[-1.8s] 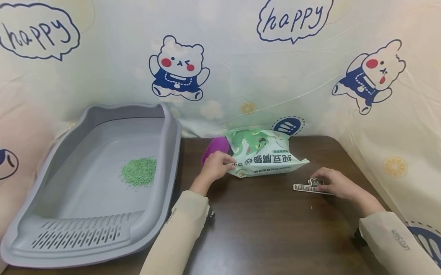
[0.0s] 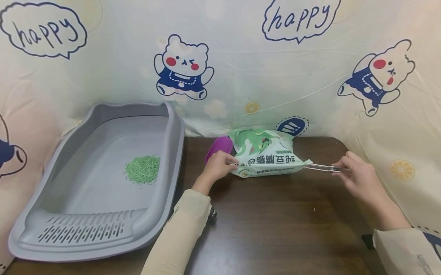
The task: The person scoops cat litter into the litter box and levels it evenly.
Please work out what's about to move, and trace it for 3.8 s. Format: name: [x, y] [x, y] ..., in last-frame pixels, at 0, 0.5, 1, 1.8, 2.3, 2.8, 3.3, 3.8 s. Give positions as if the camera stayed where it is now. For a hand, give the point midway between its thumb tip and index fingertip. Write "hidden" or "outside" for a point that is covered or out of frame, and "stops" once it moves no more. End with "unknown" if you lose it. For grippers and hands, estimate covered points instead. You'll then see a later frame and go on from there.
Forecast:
white bag sealing clip: [323, 168] [322, 164] [312, 164] [297, 164] [293, 164] [284, 164] [275, 164] [266, 166]
right hand: [328, 172] [329, 167] [317, 165] [302, 165] [296, 164] [286, 164] [278, 164] [269, 166]

